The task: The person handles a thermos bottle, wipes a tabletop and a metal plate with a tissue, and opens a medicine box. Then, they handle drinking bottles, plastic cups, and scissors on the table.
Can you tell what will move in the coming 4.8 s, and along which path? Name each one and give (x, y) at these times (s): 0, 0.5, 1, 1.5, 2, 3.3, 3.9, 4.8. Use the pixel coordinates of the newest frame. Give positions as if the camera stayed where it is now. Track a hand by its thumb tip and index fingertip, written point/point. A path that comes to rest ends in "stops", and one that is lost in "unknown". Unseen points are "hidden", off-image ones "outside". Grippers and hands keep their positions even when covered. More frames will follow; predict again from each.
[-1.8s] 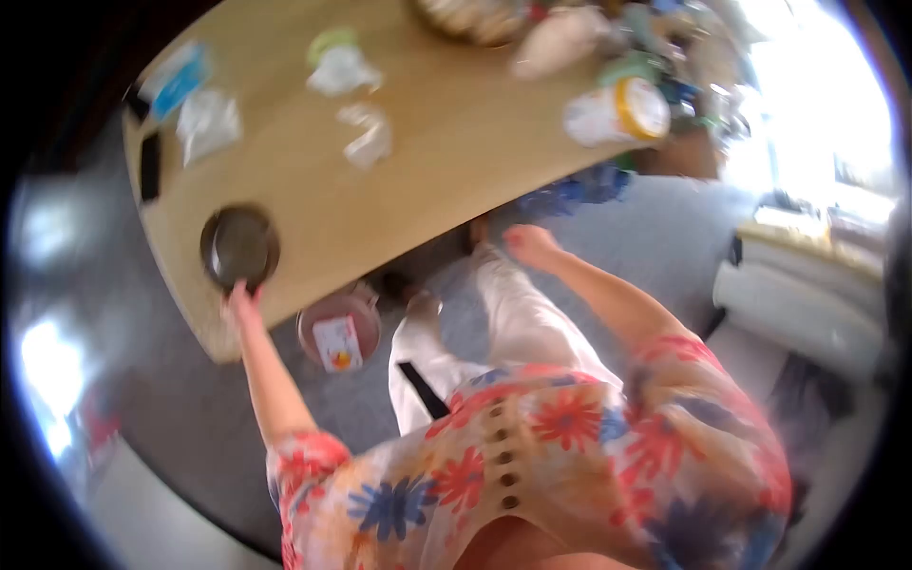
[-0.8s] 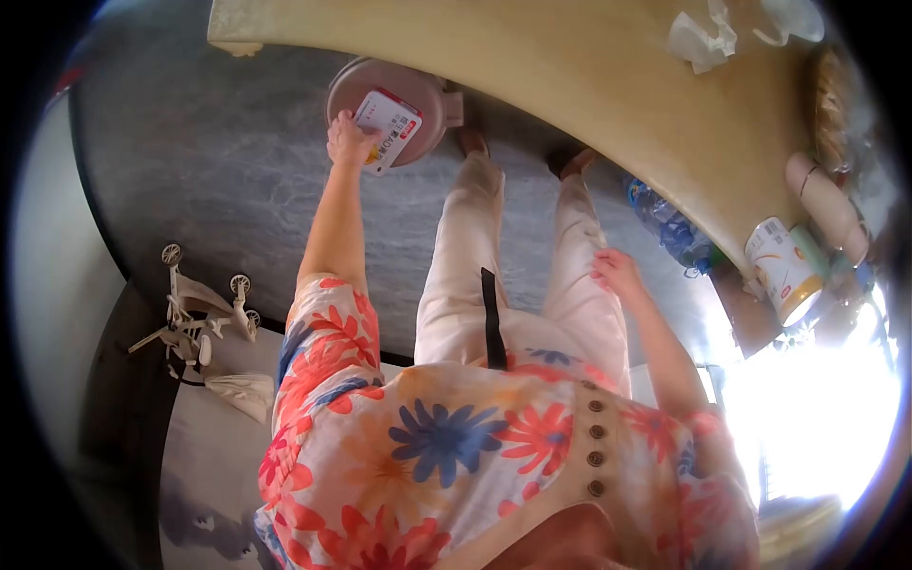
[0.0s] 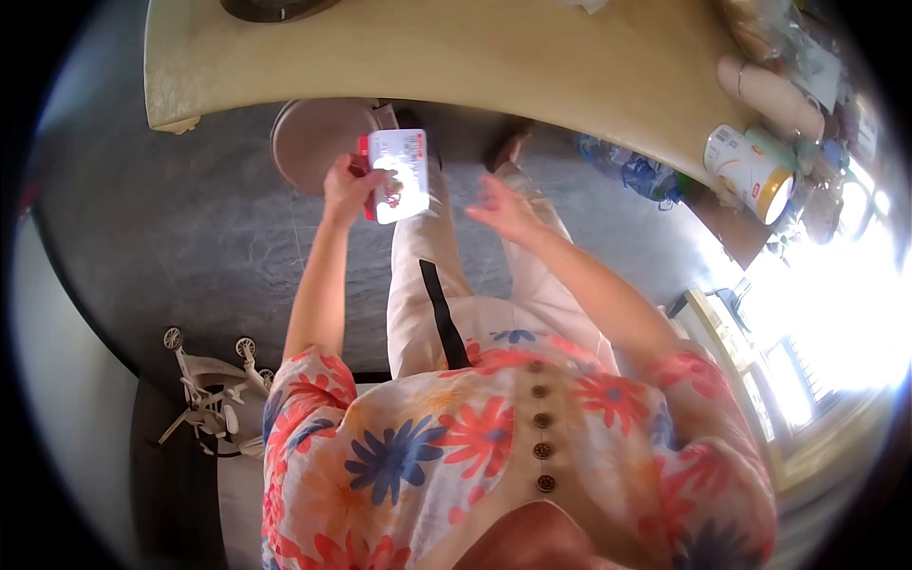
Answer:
red and white medicine tin: (395, 175) (514, 198) (577, 234) (604, 242) (594, 253) (605, 240) (596, 237) (609, 245)
yellow printed insert card: hidden hidden (573, 235) (591, 237) (569, 243) (596, 236) (600, 240) (593, 230)
left hand: (382, 174)/(370, 165) (528, 198)/(502, 171) (564, 234)/(571, 207) (579, 246)/(591, 212) (560, 246)/(576, 196) (580, 248)/(596, 193) (583, 259)/(589, 205) (612, 273)/(609, 215)
right hand: (468, 211)/(482, 180) (525, 221)/(528, 175) (636, 260)/(603, 200) (664, 285)/(633, 204) (692, 285)/(652, 222) (687, 242)/(676, 221) (611, 277)/(592, 248) (595, 262)/(584, 234)

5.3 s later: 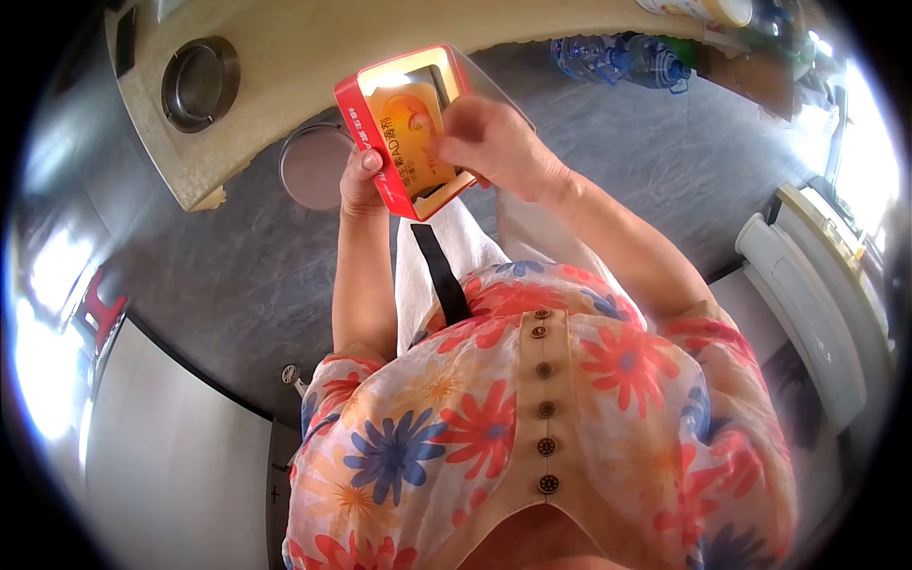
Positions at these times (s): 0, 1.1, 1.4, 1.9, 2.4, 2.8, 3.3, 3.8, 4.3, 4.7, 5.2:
red and white medicine tin: (405, 133) (435, 113) (428, 112) (424, 133) (443, 140) (449, 128) (444, 120) (461, 118) (348, 151) (203, 176) (199, 171)
yellow printed insert card: (413, 138) (395, 144) (389, 137) (434, 131) (442, 139) (450, 126) (461, 113) hidden hidden hidden hidden
crumpled white tissue: hidden hidden hidden hidden hidden hidden hidden hidden outside outside (338, 3)
left hand: (369, 156)/(404, 110) (377, 164)/(420, 123) (366, 164)/(416, 114) (376, 154)/(418, 110) (376, 145)/(435, 107) (379, 134)/(434, 100) (431, 118)/(446, 88) (454, 114)/(461, 88) (310, 159)/(301, 144) (177, 191)/(181, 183) (172, 187)/(170, 186)
right hand: (437, 144)/(445, 146) (422, 199)/(403, 179) (423, 193)/(414, 178) (482, 111)/(495, 103) (559, 96)/(489, 108) (556, 99)/(496, 109) (484, 120)/(483, 72) (468, 122)/(475, 82) (388, 162)/(404, 106) (466, 70)/(468, 49) (346, 42)/(358, 42)

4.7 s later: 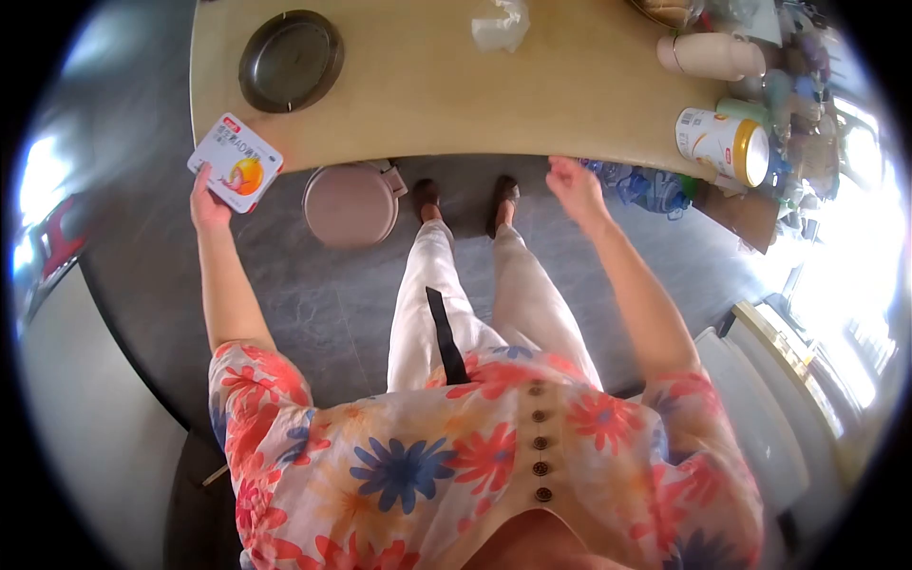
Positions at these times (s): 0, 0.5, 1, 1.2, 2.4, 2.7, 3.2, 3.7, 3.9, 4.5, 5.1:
crumpled white tissue: (499, 27) (468, 63) (585, 190) (646, 189) hidden hidden hidden (507, 34) (454, 25) outside outside
white canister with yellow lid: (721, 145) (721, 145) (721, 145) (721, 145) (727, 150) (711, 132) (676, 68) (675, 59) stops
white plastic cup with spout: hidden outside outside outside outside outside outside outside outside (585, 3) outside
left hand: (208, 165)/(212, 158) (201, 157)/(197, 154) (566, 192)/(564, 173) (622, 184)/(620, 180) (713, 158)/(712, 113) (692, 144)/(685, 89) (648, 83)/(638, 30) (490, 43)/(487, 38) (431, 31)/(432, 27) outside outside
right hand: (547, 176)/(551, 156) (452, 102)/(458, 107) (552, 207)/(545, 200) (623, 201)/(614, 191) (721, 165)/(714, 160) (702, 151)/(692, 146) (664, 99)/(659, 96) (579, 45)/(579, 31) outside (578, 37)/(581, 46) (571, 1)/(572, 7)

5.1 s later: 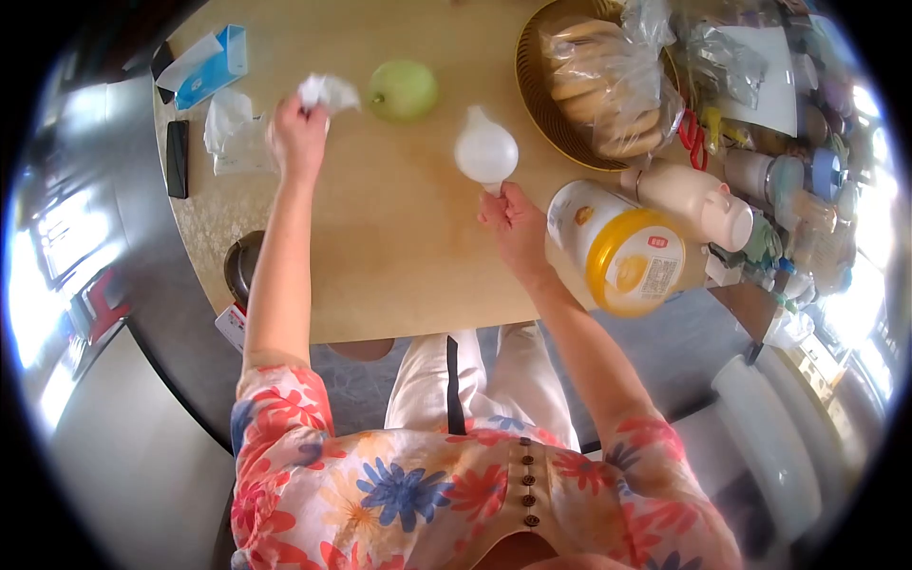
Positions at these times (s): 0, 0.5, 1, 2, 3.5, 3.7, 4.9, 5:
round dark metal plate: (241, 265) (241, 265) (241, 265) (241, 265) (379, 361) (382, 358) (285, 242) (279, 241)
crumpled white tissue: (329, 94) (428, 47) (380, 206) (474, 298) (350, 334) (351, 150) (399, 264) (390, 265)
left hand: (326, 106)/(320, 103) (406, 42)/(413, 30) (350, 181)/(348, 163) (454, 302)/(457, 277) (378, 381)/(363, 368) (381, 379)/(365, 366) (277, 272)/(269, 260) (271, 274)/(264, 262)
right hand: (483, 198)/(487, 200) (502, 220)/(512, 202) (509, 241)/(515, 236) (464, 287)/(464, 277) (360, 337)/(348, 325) (345, 162)/(345, 145) (396, 264)/(391, 255) (396, 264)/(393, 254)

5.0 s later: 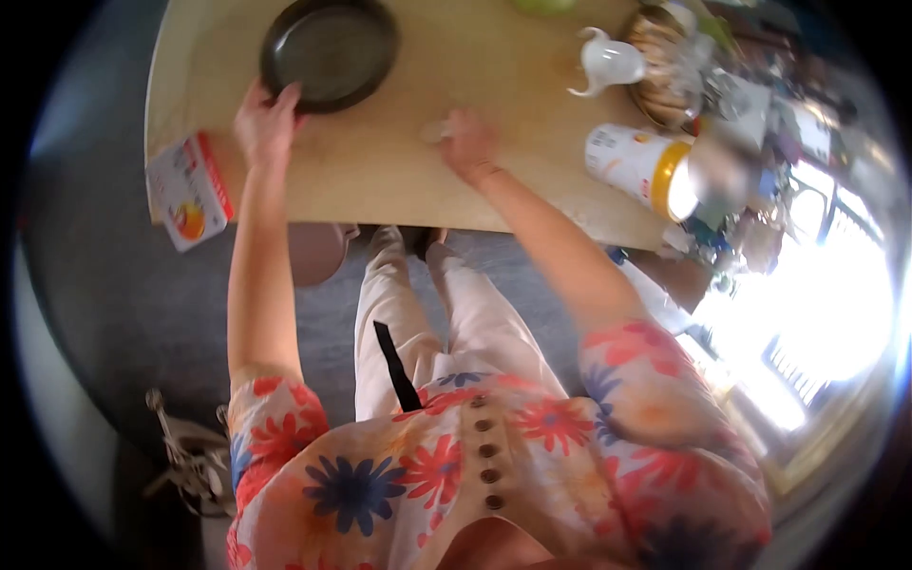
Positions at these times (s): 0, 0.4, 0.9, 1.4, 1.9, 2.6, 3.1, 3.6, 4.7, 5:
red and white medicine tin: (190, 191) (193, 181) (221, 208) (368, 278) (175, 278) (160, 145) (166, 105) hidden (173, 107) (173, 107)
crumpled white tissue: (437, 133) (437, 124) (481, 223) (472, 302) (334, 295) (244, 267) (192, 27) hidden hidden hidden
left hand: (294, 87)/(279, 77) (216, 167)/(153, 164) (251, 222)/(185, 199) (392, 324)/(351, 254) (176, 326)/(140, 269) (124, 196)/(136, 129) (113, 99)/(147, 46) unknown
right hand: (444, 134)/(449, 121) (443, 131)/(446, 119) (480, 233)/(478, 225) (480, 299)/(479, 281) (331, 287)/(340, 274) (245, 260)/(259, 255) (193, 17)/(215, 20) unknown

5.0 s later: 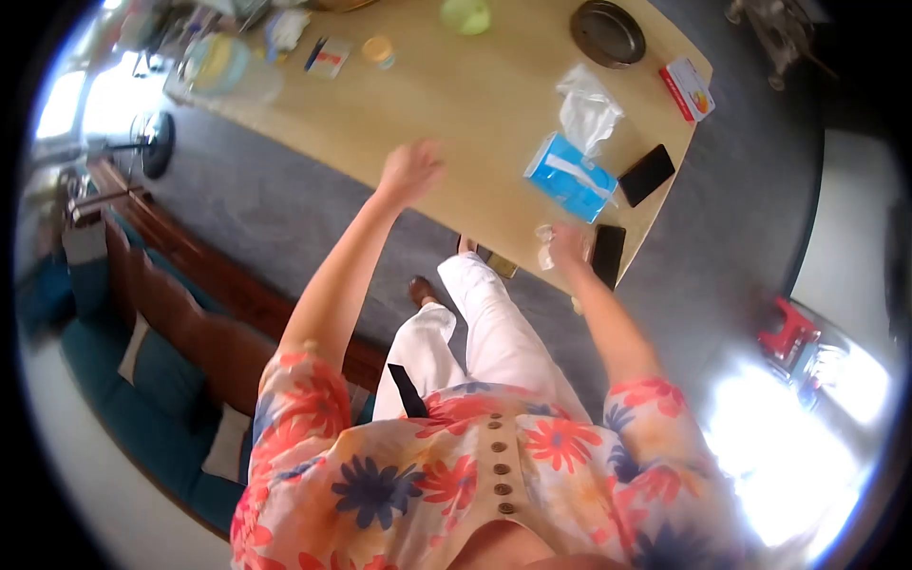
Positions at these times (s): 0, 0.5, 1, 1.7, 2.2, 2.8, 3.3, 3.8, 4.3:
round dark metal plate: (608, 33) (609, 35) (516, 110) (378, 250) (352, 223) (323, 218) (309, 220) (515, 37) (585, 20)
crumpled white tissue: (546, 247) (547, 244) (490, 234) (407, 223) (353, 218) (332, 176) (372, 186) (453, 162) (441, 143)
left hand: (439, 167)/(439, 147) (589, 40)/(572, 32) unknown

